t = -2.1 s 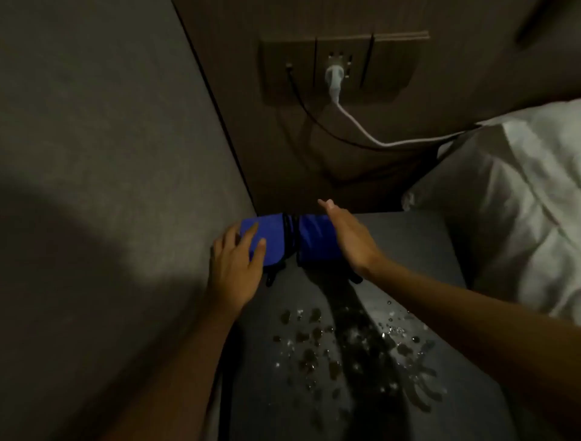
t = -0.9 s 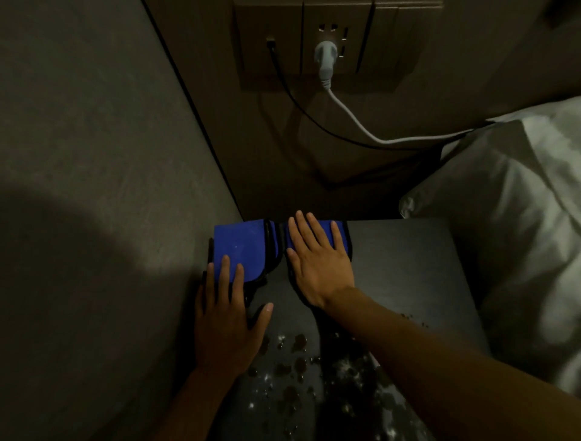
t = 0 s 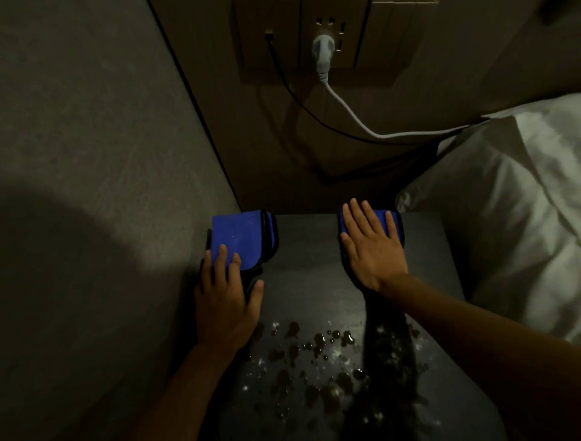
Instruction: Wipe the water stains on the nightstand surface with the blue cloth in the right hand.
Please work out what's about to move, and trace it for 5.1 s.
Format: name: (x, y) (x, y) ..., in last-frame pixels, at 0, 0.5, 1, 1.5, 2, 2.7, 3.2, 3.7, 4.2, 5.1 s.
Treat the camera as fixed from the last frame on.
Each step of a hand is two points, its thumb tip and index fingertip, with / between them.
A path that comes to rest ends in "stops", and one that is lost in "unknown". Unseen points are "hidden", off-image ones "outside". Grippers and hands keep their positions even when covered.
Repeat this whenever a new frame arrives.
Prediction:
folded blue cloth with black trim: (371, 235) (429, 243) (422, 268) (415, 276) (364, 279) (302, 289) (276, 296) (258, 303) (252, 313) (277, 319)
left hand: (259, 281)/(237, 258) (260, 281)/(236, 255) (257, 281)/(235, 259) (251, 282)/(236, 259) (246, 282)/(235, 259) (235, 274)/(236, 256) (226, 273)/(230, 253) (232, 264)/(239, 253) (229, 275)/(236, 249) (231, 289)/(228, 259)
right hand: (346, 233)/(349, 204) (403, 241)/(409, 213) (392, 267)/(403, 236) (380, 269)/(393, 240) (329, 276)/(340, 242) (283, 283)/(302, 250) (245, 295)/(274, 261) (218, 323)/(241, 275) (231, 345)/(219, 309) (276, 347)/(247, 315)

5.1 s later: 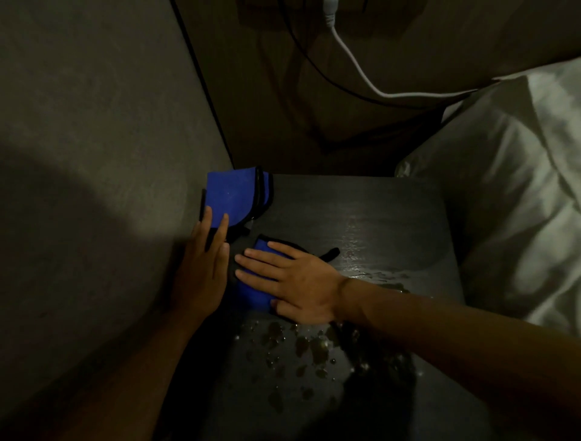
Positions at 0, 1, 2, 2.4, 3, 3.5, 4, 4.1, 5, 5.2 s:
folded blue cloth with black trim: (271, 275) (357, 264) (426, 272) (424, 278) (415, 302) (401, 308) (367, 314) (361, 315) (328, 315) (299, 313)
left hand: (225, 243)/(223, 214) (230, 251)/(225, 216) (227, 252)/(225, 217) (227, 250)/(224, 217) (226, 251)/(225, 218) (227, 251)/(226, 217) (221, 251)/(223, 218) (219, 250)/(221, 216) stops
right hand: (269, 300)/(241, 269) (352, 279)/(327, 248) (410, 271)/(423, 237) (429, 275)/(423, 235) (406, 284)/(427, 259) (390, 291)/(403, 258) (355, 298)/(379, 270) (348, 299)/(373, 271) (315, 295)/(336, 264) (287, 293)/(305, 259)

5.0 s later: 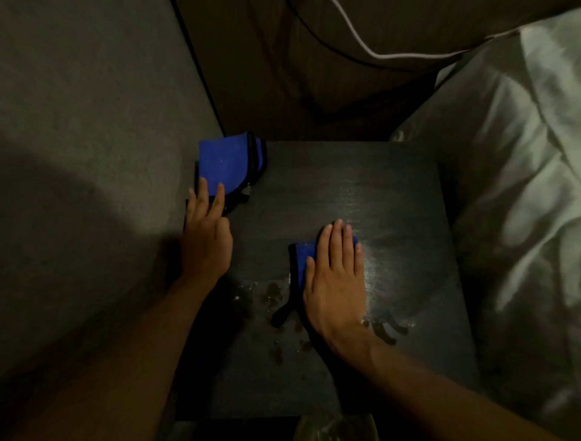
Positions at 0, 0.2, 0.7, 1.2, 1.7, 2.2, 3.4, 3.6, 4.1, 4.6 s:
folded blue cloth with black trim: (325, 275) (296, 273) (246, 263) (245, 268) (234, 287) (233, 319) (309, 333) (326, 332) (392, 322) (423, 315)
left hand: (214, 217)/(215, 183) (211, 217)/(214, 181) (214, 207)/(214, 180) (209, 203)/(215, 180) (215, 202)/(216, 180) (208, 213)/(213, 179) (239, 257)/(245, 221) stops
right hand: (312, 256)/(331, 227) (284, 254)/(301, 222) (223, 267)/(228, 230) (225, 268)/(253, 240) (195, 293)/(193, 256) (210, 339)/(186, 318) (311, 350)/(273, 346) (328, 350)/(289, 345) (391, 338)/(355, 331) (418, 328)/(384, 313)

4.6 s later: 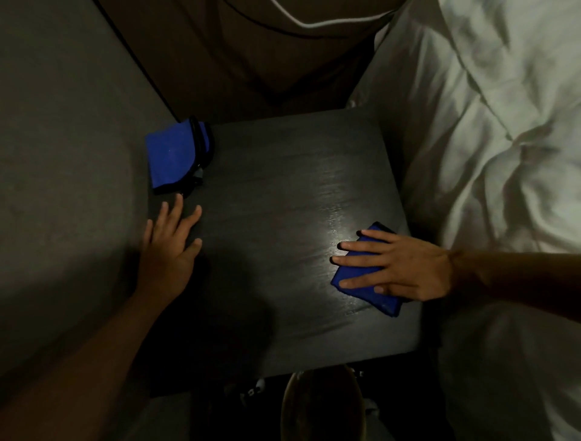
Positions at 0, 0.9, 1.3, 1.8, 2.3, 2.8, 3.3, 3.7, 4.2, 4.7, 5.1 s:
folded blue cloth with black trim: (374, 270) (390, 280) (383, 304) (373, 311) (333, 323) (251, 336) (196, 340) (188, 341) (187, 333) (168, 277) (174, 223)
thick folded blue cloth with black trim: (177, 155) (177, 155) (177, 155) (177, 155) (177, 155) (177, 155) (177, 155) (177, 155) (177, 155) (177, 151) (187, 146)
left hand: (198, 237)/(196, 206) (198, 239)/(196, 207) (196, 239)/(195, 206) (196, 241)/(195, 205) (196, 240)/(196, 205) (188, 237)/(195, 204) (185, 231)/(195, 202) (180, 229)/(197, 204) (165, 206)/(180, 212) (186, 177)/(169, 148) (189, 159)/(150, 122)
right hand: (371, 283)/(338, 273) (377, 283)/(371, 250) (370, 303)/(385, 267) (365, 309)/(357, 273) (327, 313)/(339, 280) (242, 332)/(252, 291) (180, 338)/(200, 301) (186, 362)/(174, 312) (183, 371)/(164, 327) (154, 306)/(158, 268) (158, 250)/(171, 213)

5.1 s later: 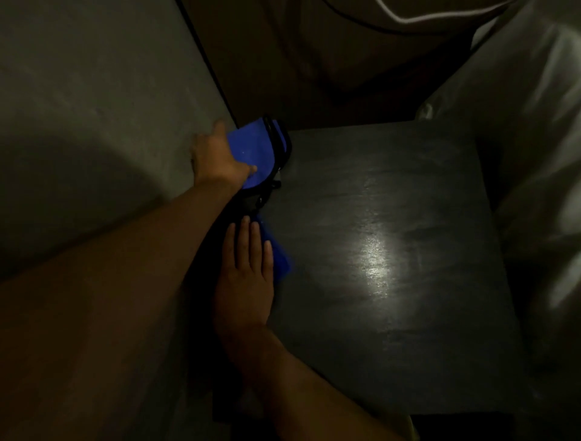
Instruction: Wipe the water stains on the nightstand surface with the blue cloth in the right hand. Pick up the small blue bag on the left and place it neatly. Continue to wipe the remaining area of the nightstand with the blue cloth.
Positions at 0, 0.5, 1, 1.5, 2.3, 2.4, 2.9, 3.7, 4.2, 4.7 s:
folded blue cloth with black trim: (260, 252) (265, 202) (265, 162) (255, 156) stops
thick folded blue cloth with black trim: (255, 153) (261, 101) (244, 83) (284, 95) (331, 144) (330, 151) (331, 150) (323, 151) (342, 151) (377, 149)
left hand: (258, 167)/(219, 125) (252, 95)/(248, 74) (229, 85)/(239, 80) (270, 92)/(281, 78) (290, 143)/(286, 127) (285, 151)/(283, 134) (274, 197)/(254, 162) (260, 197)/(246, 167) (263, 199)/(226, 167) (263, 198)/(226, 166)
right hand: (226, 266)/(238, 225) (229, 211)/(247, 173) (228, 164)/(251, 135) (358, 100)/(334, 107) (345, 133)/(355, 124) (341, 141)/(354, 126) (304, 148)/(325, 106) (295, 154)/(293, 122) (316, 152)/(315, 119) (353, 148)/(352, 118)

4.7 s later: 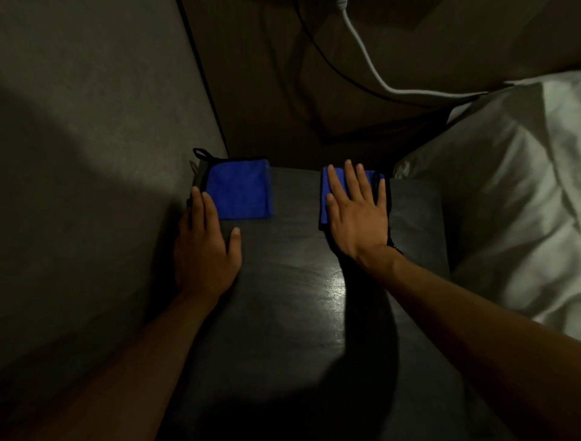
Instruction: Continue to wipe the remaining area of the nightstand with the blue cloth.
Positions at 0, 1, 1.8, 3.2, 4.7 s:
thick folded blue cloth with black trim: (354, 200) (416, 218) (355, 251) (234, 266) (328, 271)
left hand: (239, 229)/(206, 192) (237, 231)/(207, 195) (226, 226)/(206, 191) (214, 214)/(208, 199) (238, 238)/(209, 194)
right hand: (332, 195)/(335, 166) (398, 212)/(411, 186) (330, 237)/(351, 210) (189, 286)/(202, 233) (311, 292)/(287, 264)

